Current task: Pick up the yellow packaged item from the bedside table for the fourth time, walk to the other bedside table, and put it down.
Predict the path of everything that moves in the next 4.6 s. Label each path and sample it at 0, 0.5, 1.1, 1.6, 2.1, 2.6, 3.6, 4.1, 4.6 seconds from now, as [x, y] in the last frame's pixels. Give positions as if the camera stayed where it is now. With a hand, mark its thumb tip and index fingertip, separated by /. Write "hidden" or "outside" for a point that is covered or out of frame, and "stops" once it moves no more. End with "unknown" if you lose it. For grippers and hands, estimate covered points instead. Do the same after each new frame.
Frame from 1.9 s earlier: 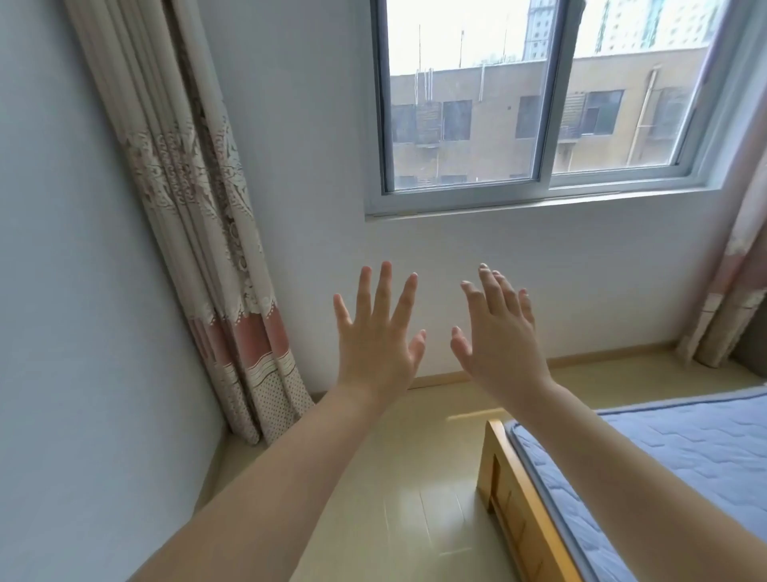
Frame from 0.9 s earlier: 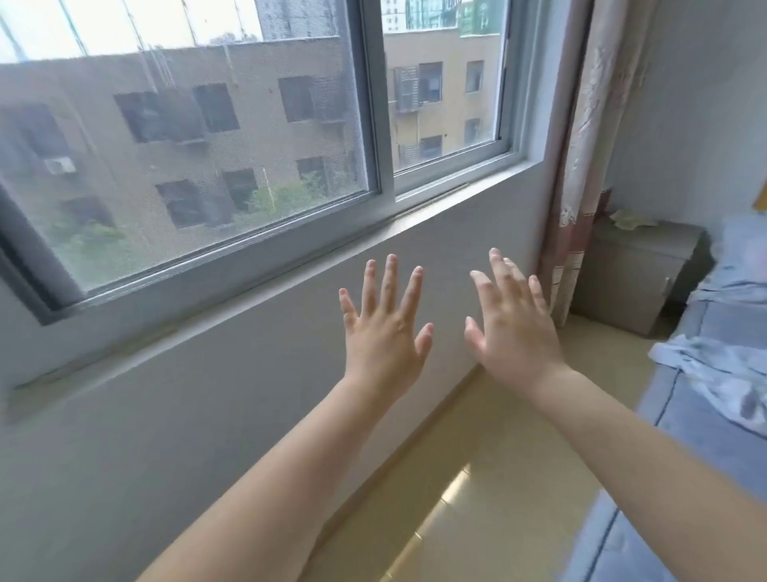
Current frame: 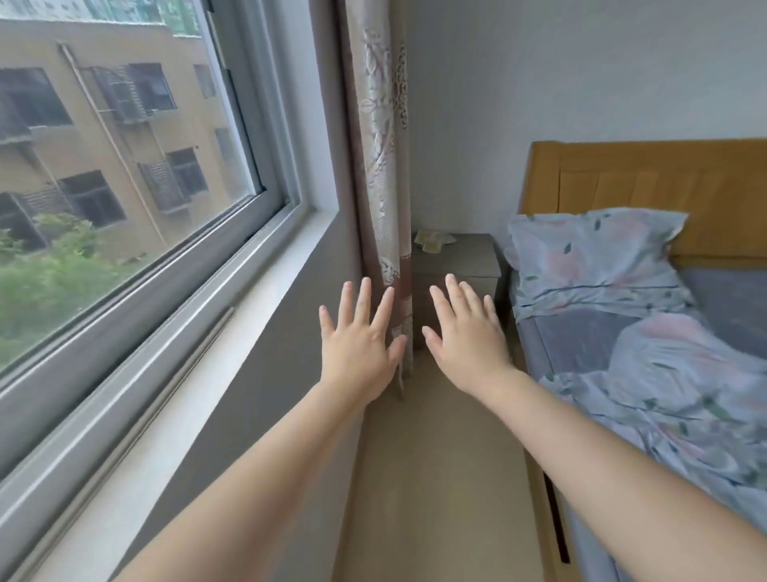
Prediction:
left hand: [403, 330]/[387, 282] [485, 240]/[480, 215] [473, 220]/[465, 211] [439, 245]/[430, 241] [432, 253]/[418, 246] [433, 253]/[420, 241] [427, 254]/[416, 246] [425, 251]/[421, 250] [423, 252]/[422, 249]
right hand: [426, 322]/[436, 281] [504, 241]/[513, 225] [484, 223]/[489, 217] [455, 237]/[459, 235] [441, 248]/[435, 243] [446, 242]/[444, 242] [457, 241]/[454, 242] [440, 244]/[437, 240] [445, 247]/[448, 248]

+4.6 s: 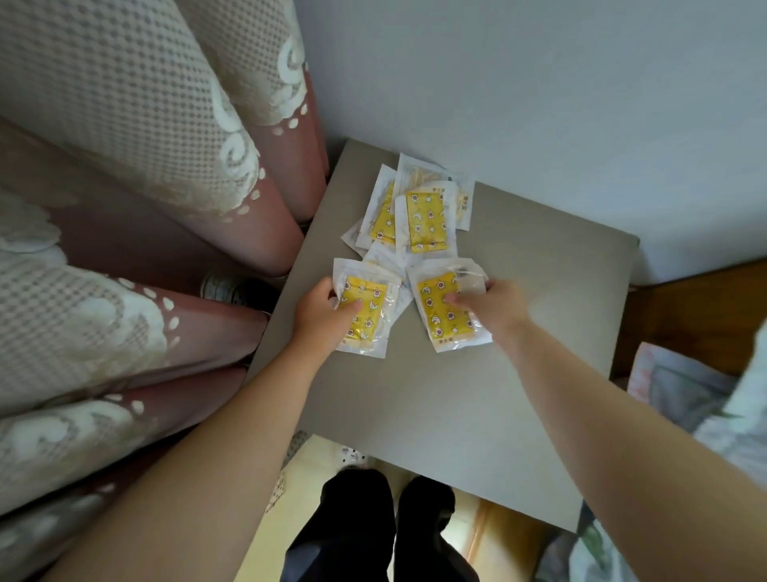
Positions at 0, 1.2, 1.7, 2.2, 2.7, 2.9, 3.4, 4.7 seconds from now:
bunch of yellow and white packets: [367, 306] outside outside outside hidden hidden hidden hidden
bunch of yellow and white packets: [447, 305] outside outside outside hidden hidden hidden hidden
left hand: [358, 301]/[356, 290] outside outside outside unknown
right hand: [443, 300]/[456, 294] outside outside outside unknown

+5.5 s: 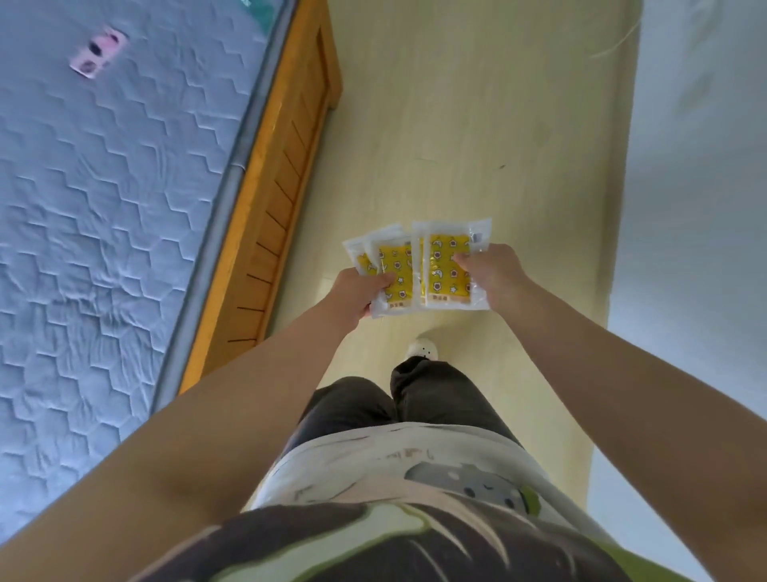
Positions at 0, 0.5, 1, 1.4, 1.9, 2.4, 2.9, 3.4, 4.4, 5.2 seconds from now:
bunch of yellow and white packets: [388, 271] [348, 97] outside outside outside outside outside outside outside outside
bunch of yellow and white packets: [452, 266] [395, 56] outside outside outside outside outside outside outside outside
left hand: [395, 278]/[386, 275] [354, 74]/[346, 82] outside outside outside outside outside outside outside outside
right hand: [452, 254]/[460, 255] [390, 34]/[399, 42] outside outside outside outside outside outside outside outside

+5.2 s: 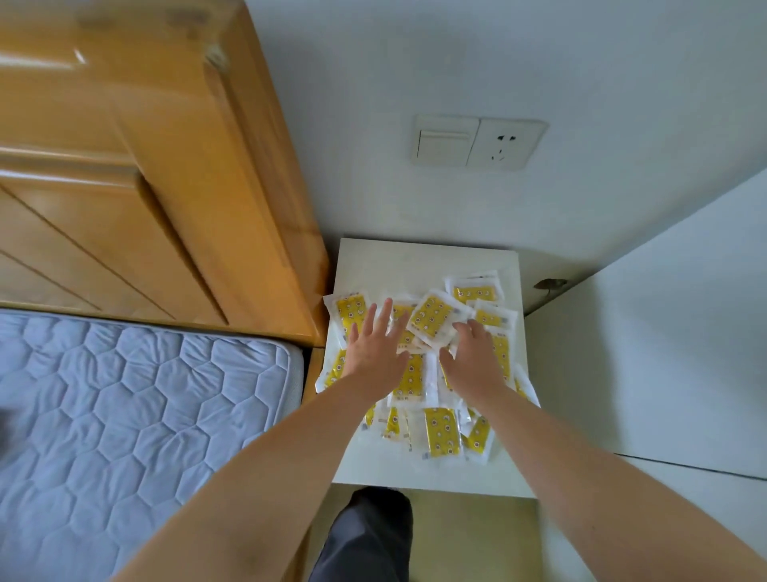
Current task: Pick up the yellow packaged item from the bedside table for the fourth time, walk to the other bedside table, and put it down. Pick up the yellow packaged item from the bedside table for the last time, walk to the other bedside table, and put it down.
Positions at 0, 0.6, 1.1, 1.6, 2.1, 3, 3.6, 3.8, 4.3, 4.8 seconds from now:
left hand: [407, 345]/[404, 305] outside unknown
right hand: [443, 345]/[455, 322] [346, 581]/[370, 486] unknown

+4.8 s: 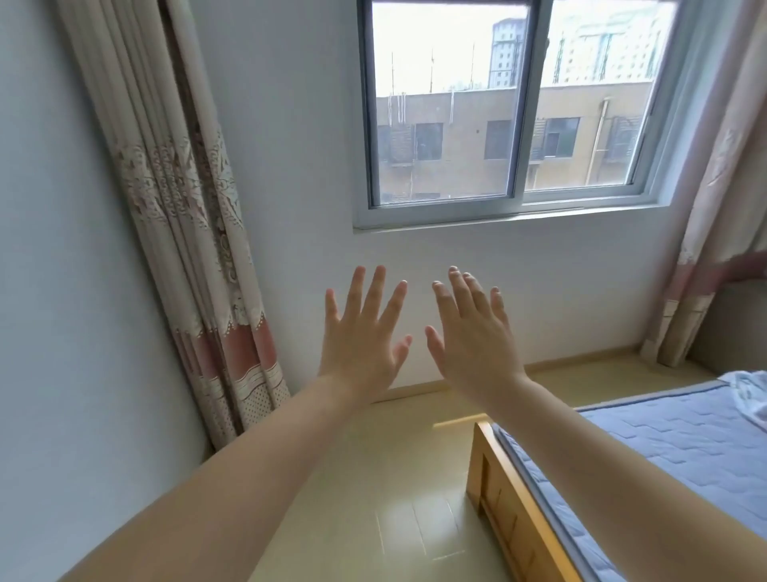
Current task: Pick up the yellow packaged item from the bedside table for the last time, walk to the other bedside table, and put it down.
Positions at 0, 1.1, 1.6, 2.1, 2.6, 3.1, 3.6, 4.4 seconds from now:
left hand: [413, 330]/[403, 272] [479, 218]/[485, 203] [537, 216]/[544, 205] [614, 218]/[624, 208] [710, 228]/[720, 218] outside outside [765, 294]/[759, 283]
right hand: [425, 330]/[441, 288] [492, 221]/[503, 211] [544, 217]/[557, 210] [621, 218]/[636, 212] [722, 227]/[738, 222] outside outside outside

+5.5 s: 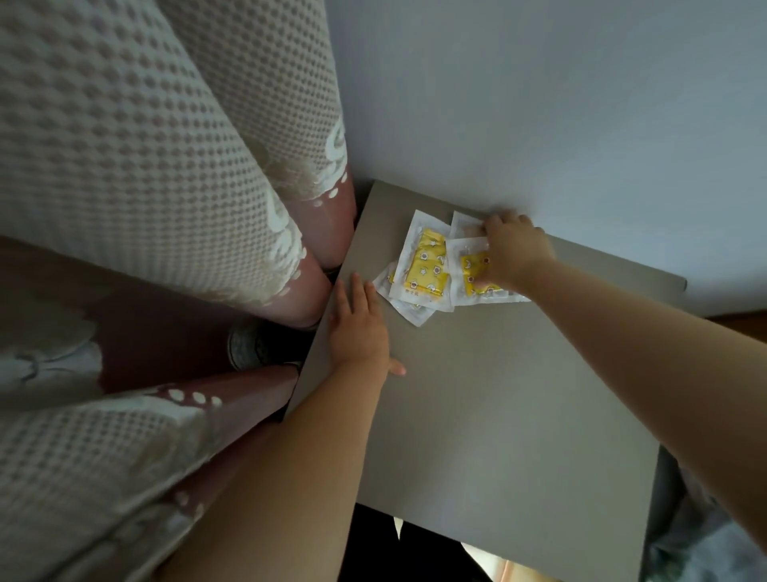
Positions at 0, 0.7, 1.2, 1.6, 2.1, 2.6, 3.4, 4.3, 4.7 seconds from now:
bunch of yellow and white packets: [483, 269] [496, 328] [512, 315] [513, 313] [526, 319] [610, 429] outside hidden hidden
bunch of yellow and white packets: [423, 268] [423, 268] [423, 268] [441, 272] [454, 299] [534, 424] outside hidden hidden
left hand: [404, 370]/[364, 276] [404, 368]/[363, 276] [409, 293]/[373, 248] [435, 290]/[400, 249] [459, 319]/[432, 290] [511, 395]/[518, 378] outside unknown
right hand: [474, 284]/[491, 229] [476, 328]/[503, 297] [507, 299]/[520, 313] [511, 304]/[512, 310] [524, 313]/[516, 314] [610, 437]/[595, 419] outside unknown

